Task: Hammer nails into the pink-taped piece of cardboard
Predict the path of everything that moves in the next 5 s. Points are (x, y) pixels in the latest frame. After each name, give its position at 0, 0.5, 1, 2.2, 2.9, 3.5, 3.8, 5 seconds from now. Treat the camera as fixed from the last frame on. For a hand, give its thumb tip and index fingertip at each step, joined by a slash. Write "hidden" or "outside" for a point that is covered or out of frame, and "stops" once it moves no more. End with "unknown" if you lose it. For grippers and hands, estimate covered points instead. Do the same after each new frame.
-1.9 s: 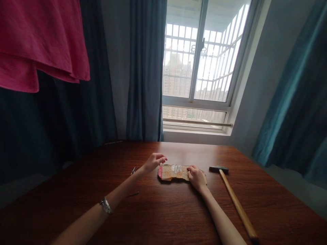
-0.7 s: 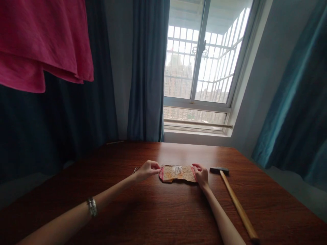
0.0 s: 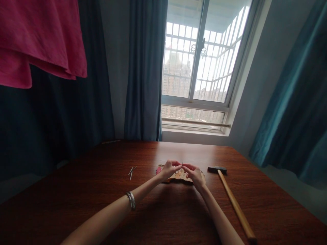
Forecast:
wooden-handled hammer: (232, 199) (232, 199) (232, 199) (232, 199) (232, 199) (229, 194) (229, 194) (200, 186)
left hand: (182, 166)/(182, 169) (178, 159)/(178, 162) (172, 156)/(176, 160) (180, 169)/(180, 168) stops
right hand: (184, 167)/(182, 166) (183, 166)/(182, 166) (182, 167)/(180, 168) (181, 170)/(179, 171) (181, 171)/(178, 172) (232, 201)/(234, 194) (233, 207)/(234, 201) (207, 197)/(203, 189)

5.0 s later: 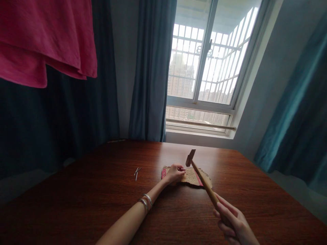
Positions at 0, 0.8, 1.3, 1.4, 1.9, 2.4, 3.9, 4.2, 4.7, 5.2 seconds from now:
wooden-handled hammer: (209, 191) (208, 191) (207, 191) (205, 192) (205, 191) (219, 191) (239, 202) stops
left hand: (184, 172)/(185, 172) (184, 173)/(184, 173) (184, 172)/(184, 173) (184, 172)/(184, 173) (184, 172)/(184, 173) (184, 173)/(184, 172) (181, 173)/(185, 164) (182, 174)/(185, 164) (186, 174)/(185, 164) (159, 156)/(154, 158)
right hand: (218, 203)/(211, 194) (217, 204)/(211, 194) (215, 204)/(210, 194) (215, 204)/(209, 194) (214, 206)/(208, 195) (227, 207)/(225, 197) (246, 218)/(245, 209) (212, 183)/(210, 177) (196, 172)/(192, 171) (196, 173)/(193, 172)

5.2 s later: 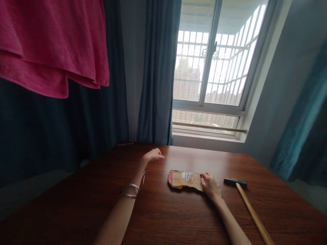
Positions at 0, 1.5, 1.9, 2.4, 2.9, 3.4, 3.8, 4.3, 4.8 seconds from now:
small metal nail: (144, 180) hidden (184, 158) (195, 171) (194, 173) (193, 174) stops
left hand: (165, 159)/(161, 161) (151, 174)/(148, 173) (183, 162)/(182, 163) (194, 173)/(194, 173) (190, 170)/(190, 164) (192, 175)/(191, 168) (192, 176)/(192, 170) (193, 177)/(193, 174) (195, 177)/(193, 177)
right hand: (203, 178)/(200, 177) (204, 176)/(201, 175) (197, 171)/(194, 168) (198, 170)/(196, 168) (196, 172)/(194, 171) (195, 174)/(193, 174) (195, 174)/(193, 174) (194, 178)/(192, 178) (195, 179)/(192, 180)

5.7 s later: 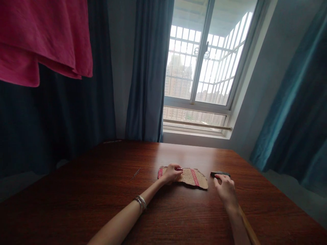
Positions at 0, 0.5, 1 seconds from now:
wooden-handled hammer: (240, 210) (233, 203) (222, 193)
right hand: (216, 179)/(216, 176) (237, 213)/(238, 206) (229, 207)/(228, 199)

